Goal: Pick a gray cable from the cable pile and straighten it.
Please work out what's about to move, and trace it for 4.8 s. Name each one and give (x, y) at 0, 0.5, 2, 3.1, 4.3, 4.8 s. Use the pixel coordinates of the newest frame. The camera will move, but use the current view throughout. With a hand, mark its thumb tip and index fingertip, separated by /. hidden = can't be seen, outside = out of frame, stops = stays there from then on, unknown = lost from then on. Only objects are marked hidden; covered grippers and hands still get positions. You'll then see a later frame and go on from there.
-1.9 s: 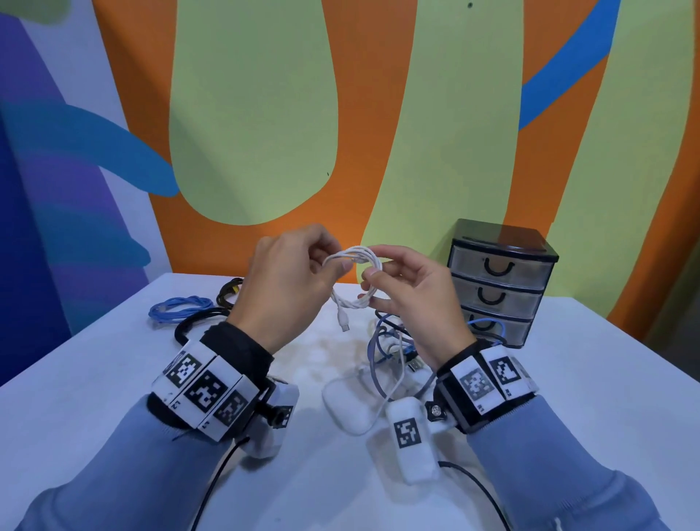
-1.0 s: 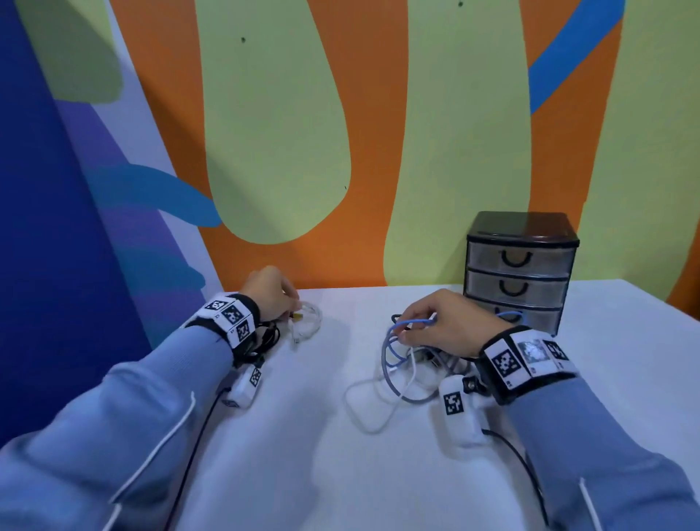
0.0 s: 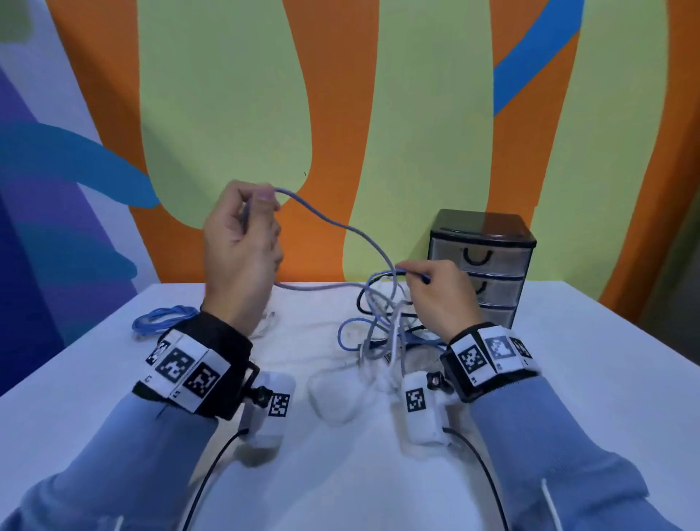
gray network cable: (334, 254) (307, 233) (323, 283) (310, 324) (316, 296) (312, 303)
tangle of black, blue and white cables: (385, 328) (374, 324) (369, 337) (372, 306) (358, 294) (367, 310)
left hand: (263, 189)/(273, 215) (217, 172)/(232, 199) (300, 203)/(302, 218) (328, 297)/(342, 301) (282, 222)/(275, 229) (238, 221)/(233, 231)
right hand: (415, 269)/(394, 263) (392, 259)/(376, 217) (350, 288)/(340, 281) (360, 313)/(334, 289) (381, 279)/(368, 271) (395, 292)/(359, 280)

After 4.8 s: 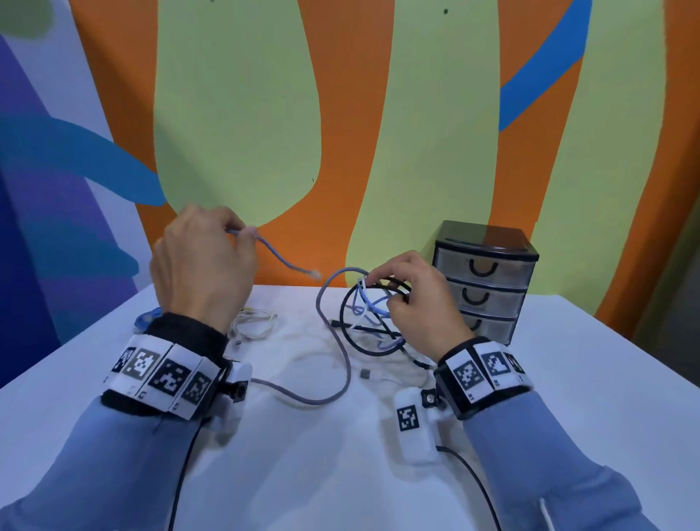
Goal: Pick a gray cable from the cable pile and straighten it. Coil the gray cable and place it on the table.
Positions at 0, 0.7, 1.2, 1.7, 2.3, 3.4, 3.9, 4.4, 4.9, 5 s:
gray network cable: (319, 307) (320, 280) (299, 254) (253, 236) (269, 246) (315, 224) (326, 249) (313, 250) (304, 254) (314, 251)
tangle of black, blue and white cables: (374, 315) (363, 322) (367, 321) (357, 332) (383, 339) stops
left hand: (250, 223)/(245, 232) (341, 248)/(339, 269) (321, 217)/(327, 237) (271, 202)/(277, 220) (307, 226)/(311, 241) (305, 227)/(310, 239) (331, 259)/(316, 265) (389, 293)/(382, 306) (350, 275)/(330, 275) (339, 270)/(324, 275)
right hand: (400, 299)/(366, 286) (398, 286)/(364, 270) (378, 272)/(357, 267) (391, 281)/(377, 271) (405, 256)/(400, 263) (402, 215)/(354, 263) (424, 199)/(378, 194) (381, 239)/(358, 226) (364, 263)/(350, 304) (372, 260)/(378, 299)

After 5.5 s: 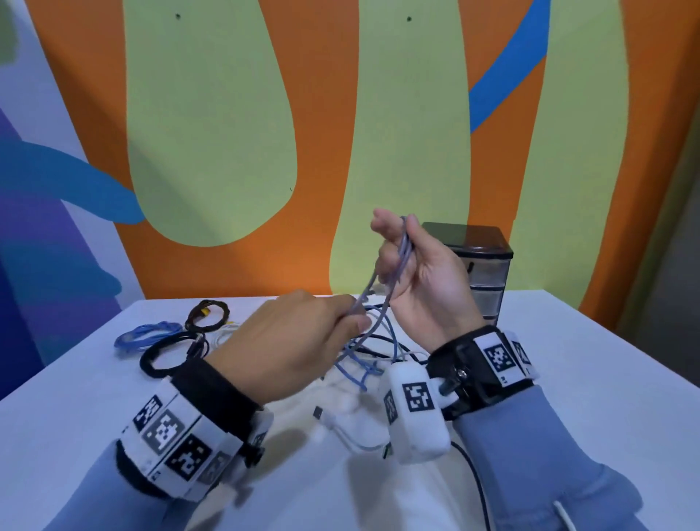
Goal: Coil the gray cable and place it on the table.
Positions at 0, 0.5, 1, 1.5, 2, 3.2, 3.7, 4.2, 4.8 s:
gray network cable: (381, 279) (333, 269) (300, 277) (335, 271) (338, 277) (329, 249) (323, 251) (336, 254) (336, 265)
left hand: (366, 313)/(347, 332) (326, 268)/(297, 269) (270, 218)/(233, 256) (293, 247)/(303, 243) (318, 260)/(337, 276) (253, 211)/(264, 209) (239, 204)/(254, 201) (298, 253)/(306, 245) (339, 294)/(310, 232)
right hand: (410, 217)/(374, 213) (364, 235)/(343, 246) (316, 266)/(335, 301) (366, 233)/(389, 265) (359, 229)/(381, 266) (380, 216)/(376, 256) (369, 224)/(373, 263) (370, 220)/(364, 253) (365, 231)/(359, 271)

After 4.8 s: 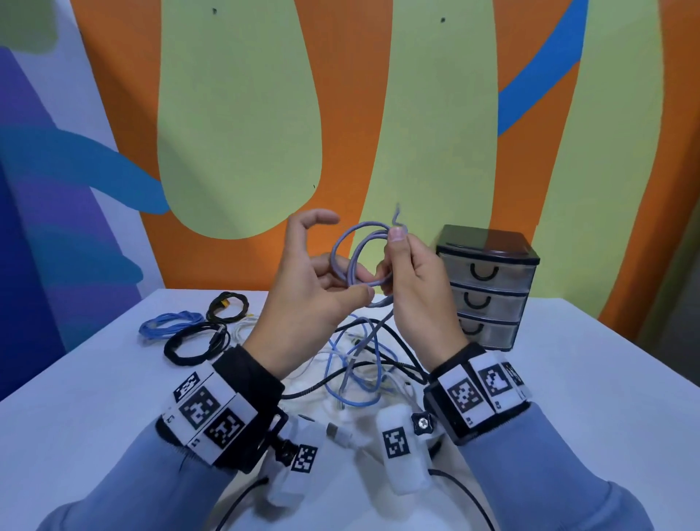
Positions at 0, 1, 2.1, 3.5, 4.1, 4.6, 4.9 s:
gray network cable: (366, 263) (371, 264) (371, 280) (394, 281) (368, 263) (349, 255) (351, 250)
left hand: (368, 292)/(343, 229) (377, 251)/(379, 271) (333, 260)/(333, 291) (400, 332)/(411, 339) (382, 292)/(354, 256) (341, 265)/(339, 259) (346, 256)/(340, 249)
right hand: (397, 230)/(388, 270) (399, 239)/(380, 267) (399, 249)/(388, 277) (405, 244)/(382, 241) (373, 247)/(345, 243) (392, 239)/(385, 234) (383, 236)/(364, 260)

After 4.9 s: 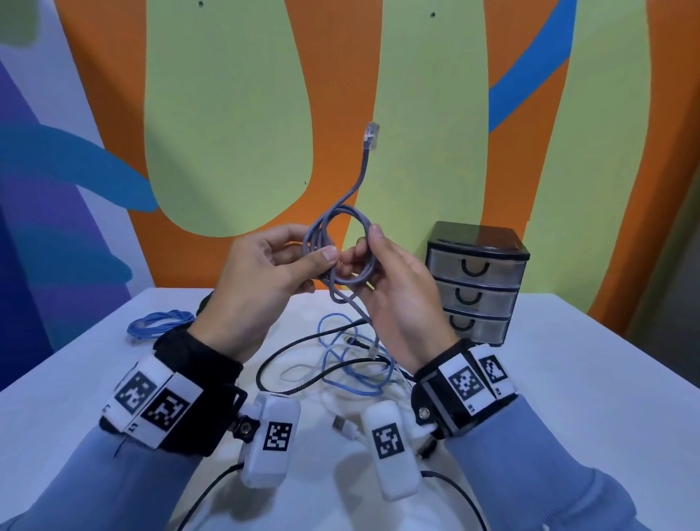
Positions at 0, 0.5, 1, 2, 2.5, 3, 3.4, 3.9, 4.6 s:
gray network cable: (340, 246) (316, 268) (323, 267) (324, 281) (340, 285) (350, 282) (378, 281) (369, 297) (326, 272)
left hand: (335, 253)/(329, 245) (325, 263)/(331, 275) (334, 289)/(324, 279) (299, 230)/(305, 250) (311, 229)/(315, 252) (292, 230)/(297, 243) (323, 239)/(332, 240) (360, 288)/(362, 285) (321, 265)/(318, 242)
right hand: (372, 232)/(354, 256) (337, 252)/(326, 269) (364, 234)/(348, 253) (351, 242)/(359, 282) (355, 239)/(362, 273) (373, 237)/(381, 266) (398, 241)/(399, 265) (365, 258)/(361, 266) (338, 276)/(323, 281)

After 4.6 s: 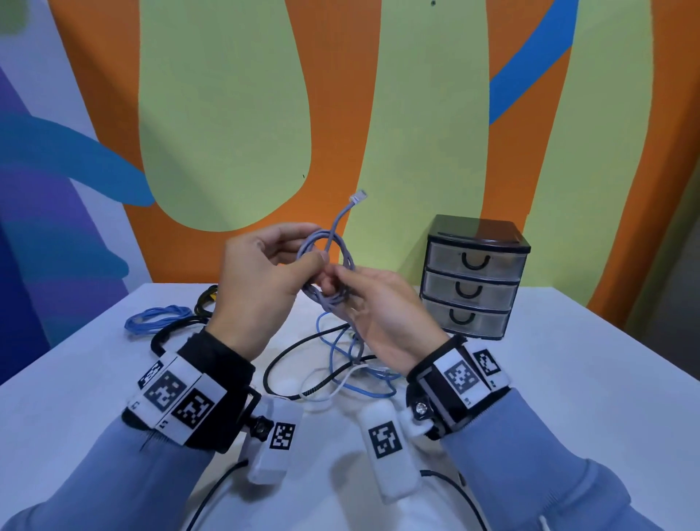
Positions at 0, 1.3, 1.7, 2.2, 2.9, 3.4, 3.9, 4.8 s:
gray network cable: (326, 266) (337, 268) (349, 266) (338, 270) (336, 275) (349, 268) (286, 245) (318, 272)
left hand: (321, 259)/(317, 235) (339, 269)/(338, 255) (315, 251)/(350, 254) (313, 273)/(324, 267) (316, 282)/(324, 288) (305, 236)/(329, 241) (270, 222)/(279, 239) (311, 226)/(310, 260)
right hand: (338, 270)/(323, 275) (355, 234)/(354, 261) (372, 228)/(366, 253) (369, 231)/(355, 255) (368, 236)/(356, 270) (377, 236)/(366, 266) (325, 264)/(318, 295) (331, 263)/(320, 283)

